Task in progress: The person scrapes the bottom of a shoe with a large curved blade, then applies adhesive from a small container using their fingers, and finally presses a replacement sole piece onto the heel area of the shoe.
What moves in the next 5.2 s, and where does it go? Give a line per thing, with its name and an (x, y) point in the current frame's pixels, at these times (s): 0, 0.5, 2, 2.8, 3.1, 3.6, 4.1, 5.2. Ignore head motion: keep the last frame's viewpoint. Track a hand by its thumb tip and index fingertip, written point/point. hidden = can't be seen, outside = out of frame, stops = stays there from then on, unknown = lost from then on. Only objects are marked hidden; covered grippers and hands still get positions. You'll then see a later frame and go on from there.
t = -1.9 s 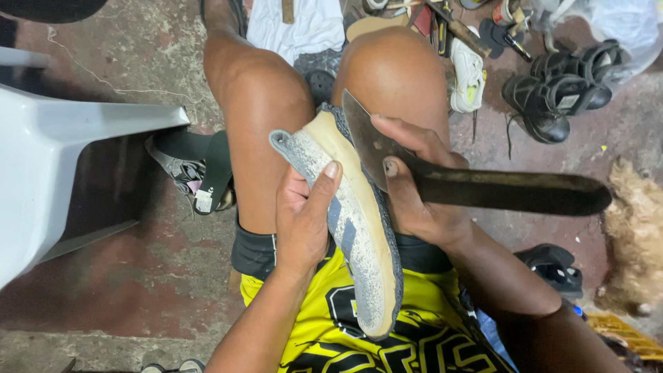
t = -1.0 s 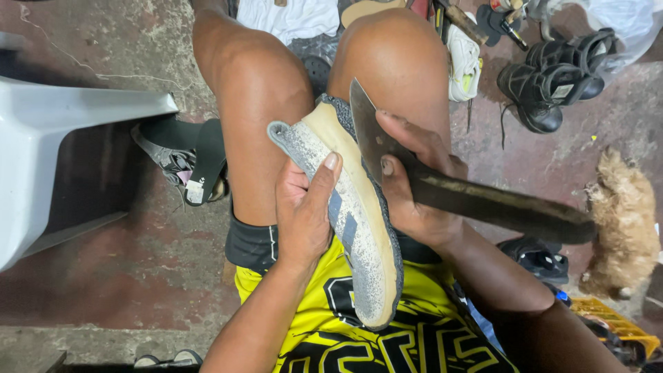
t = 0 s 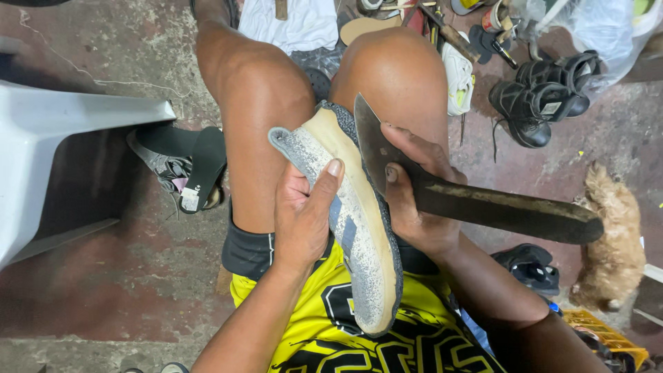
gray speckled sneaker with cream sole: (359, 216) (357, 213) (358, 214) (353, 212) (360, 218) (374, 209) (387, 204) (385, 199)
large curved knife with long dark handle: (450, 200) (444, 197) (446, 183) (440, 213) (480, 205) (481, 187) (478, 195) (486, 193)
left hand: (335, 166)/(337, 147) (332, 163)/(334, 146) (334, 162)/(335, 145) (332, 161)/(333, 141) (333, 165)/(338, 149) (374, 168)/(344, 171) (378, 169)/(369, 164) (372, 157)/(362, 158)
right hand: (394, 163)/(394, 129) (386, 162)/(393, 126) (382, 149)/(386, 113) (379, 187)/(386, 151) (424, 175)/(436, 141) (446, 160)/(443, 123) (435, 173)/(439, 134) (428, 168)/(421, 141)

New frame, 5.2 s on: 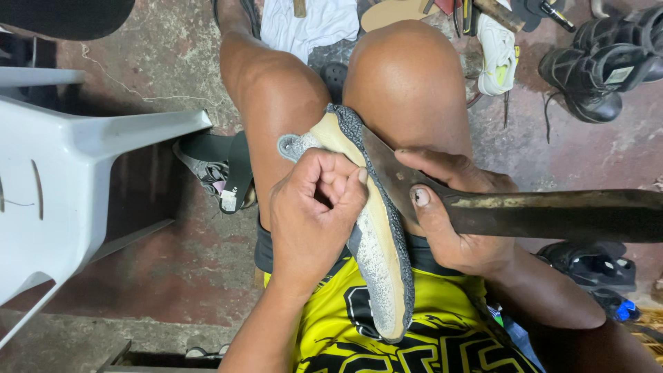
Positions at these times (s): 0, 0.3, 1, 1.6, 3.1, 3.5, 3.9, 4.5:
large curved knife with long dark handle: (482, 213) (472, 195) (434, 203) (440, 195) (436, 205) (440, 202) (433, 204) (442, 214)
left hand: (361, 175)/(350, 177) (357, 176)/(349, 179) (357, 178)/(344, 182) (357, 178)/(346, 182) (353, 175)/(336, 180) stops
right hand: (419, 186)/(410, 157) (408, 163)/(404, 132) (381, 158)/(377, 132) (384, 163)/(385, 127) (382, 179)/(382, 143) (386, 172)/(384, 139) (376, 168)/(381, 132) (388, 179)/(392, 142)

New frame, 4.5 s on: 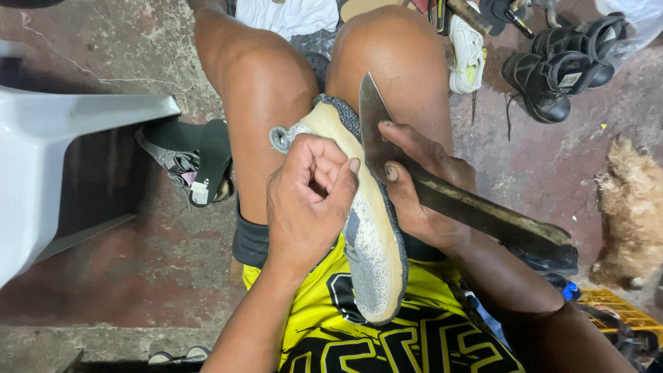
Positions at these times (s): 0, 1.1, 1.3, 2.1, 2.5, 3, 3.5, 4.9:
gray speckled sneaker with cream sole: (368, 207) (366, 211) (360, 211) (365, 224) (368, 212) (375, 197) (369, 200) (389, 196)
large curved knife with long dark handle: (442, 197) (438, 191) (436, 193) (450, 203) (462, 185) (459, 178) (459, 201) (506, 158)
left hand: (354, 162)/(337, 166) (353, 164)/(337, 170) (350, 165)/(333, 169) (355, 174)/(341, 177) (348, 172)/(347, 163) (359, 158)/(351, 164) (348, 181)/(347, 179) (372, 163)/(364, 166)
right hand: (389, 164)/(393, 126) (384, 156)/(386, 122) (384, 156)/(385, 121) (401, 178)/(407, 137) (424, 158)/(419, 111) (426, 156)/(414, 109) (421, 182)/(411, 135) (459, 144)/(433, 117)

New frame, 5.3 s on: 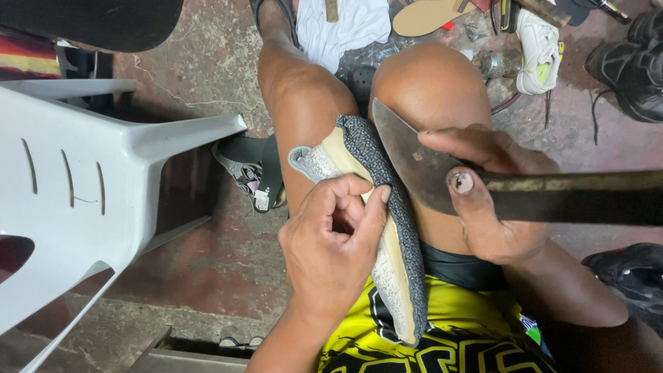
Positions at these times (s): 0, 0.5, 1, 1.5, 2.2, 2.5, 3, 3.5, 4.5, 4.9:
gray speckled sneaker with cream sole: (391, 225) (392, 224) (391, 222) (393, 224) (381, 222) (370, 221) (361, 224) (361, 223) (365, 219) (368, 224)
large curved knife with long dark handle: (513, 196) (509, 195) (512, 206) (506, 202) (471, 178) (456, 184) (447, 197) (430, 223) (451, 234) (457, 233)
left hand: (381, 192)/(364, 189) (380, 190)/(370, 194) (380, 186)/(370, 190) (379, 190)/(370, 191) (352, 194)/(333, 197) (330, 197)/(319, 192) (332, 191)/(331, 178) (330, 191)/(330, 178) (334, 190)/(333, 176) (345, 194)/(338, 174)
right hand: (457, 174)/(442, 142) (449, 176)/(431, 145) (452, 183)/(428, 152) (450, 184)/(427, 162) (402, 150)/(393, 123) (393, 157)/(385, 128) (391, 164)/(387, 134) (375, 180)/(373, 155) (393, 195)/(396, 169) (402, 187)/(408, 166)

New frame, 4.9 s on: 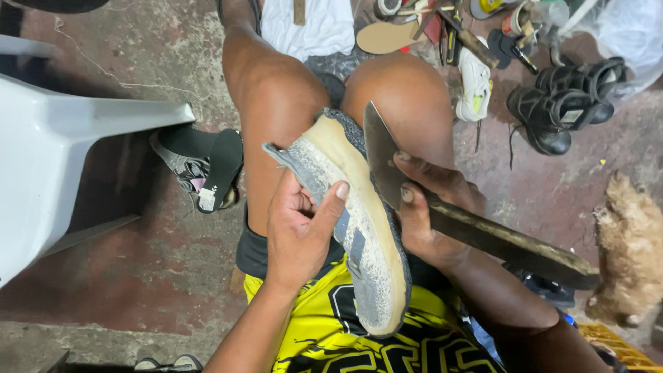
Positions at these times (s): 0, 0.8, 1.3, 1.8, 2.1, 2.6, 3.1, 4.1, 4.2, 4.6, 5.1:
gray speckled sneaker with cream sole: (365, 218) (358, 215) (360, 214) (361, 216) (361, 215) (361, 213) (361, 214) (378, 175) (390, 170) (425, 130) (420, 113)
large curved knife with long dark handle: (458, 225) (444, 227) (444, 234) (449, 228) (448, 221) (450, 232) (444, 218) (464, 124) (463, 120) (480, 100) (471, 99)
left hand: (344, 187)/(336, 167) (337, 184)/(331, 167) (337, 184)/(331, 173) (338, 185)/(332, 164) (340, 185)/(334, 165) (336, 181)/(330, 165) (338, 181)/(331, 164) (367, 147)/(365, 102) (381, 131)/(376, 98) (408, 93)/(406, 82) (419, 110)/(409, 108)
right hand: (406, 182)/(414, 161) (396, 187)/(405, 167) (395, 195)/(409, 174) (396, 192)/(405, 169) (395, 182)/(403, 163) (398, 197)/(407, 174) (393, 177)/(397, 156) (432, 159)/(393, 119) (438, 160)/(395, 109) (455, 135)/(425, 84) (425, 143)/(422, 84)

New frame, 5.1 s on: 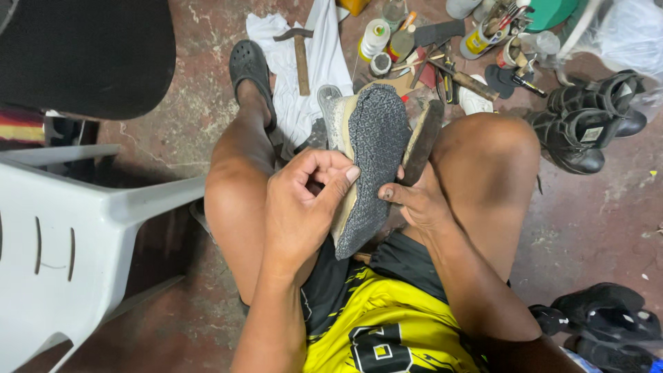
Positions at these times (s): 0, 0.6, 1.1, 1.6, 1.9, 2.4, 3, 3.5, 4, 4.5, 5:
gray speckled sneaker with cream sole: (368, 169) (356, 177) (355, 179) (355, 180) (356, 184) (355, 191) (322, 201) (351, 180) (347, 176) stops
large curved knife with long dark handle: (418, 150) (404, 144) (396, 145) (400, 149) (402, 150) (398, 156) (588, 177) (477, 244) (449, 254) (436, 261) (470, 261)
left hand: (355, 170)/(349, 169) (341, 184)/(336, 181) (341, 183)/(334, 177) (342, 186)/(334, 186) (344, 194)/(335, 191) (347, 202)/(335, 199) (342, 259)/(332, 264) (374, 220)/(368, 218) (370, 214)/(362, 212) (370, 211)/(362, 208) (365, 210)/(360, 210)
right hand: (380, 193)/(379, 141) (377, 192)/(367, 143) (378, 196)/(360, 147) (377, 200)/(361, 143) (378, 205)/(363, 140) (385, 205)/(356, 151) (618, 183)/(568, 147) (426, 216)/(443, 188) (399, 217)/(411, 195) (396, 223)/(406, 206) (414, 220)/(427, 195)

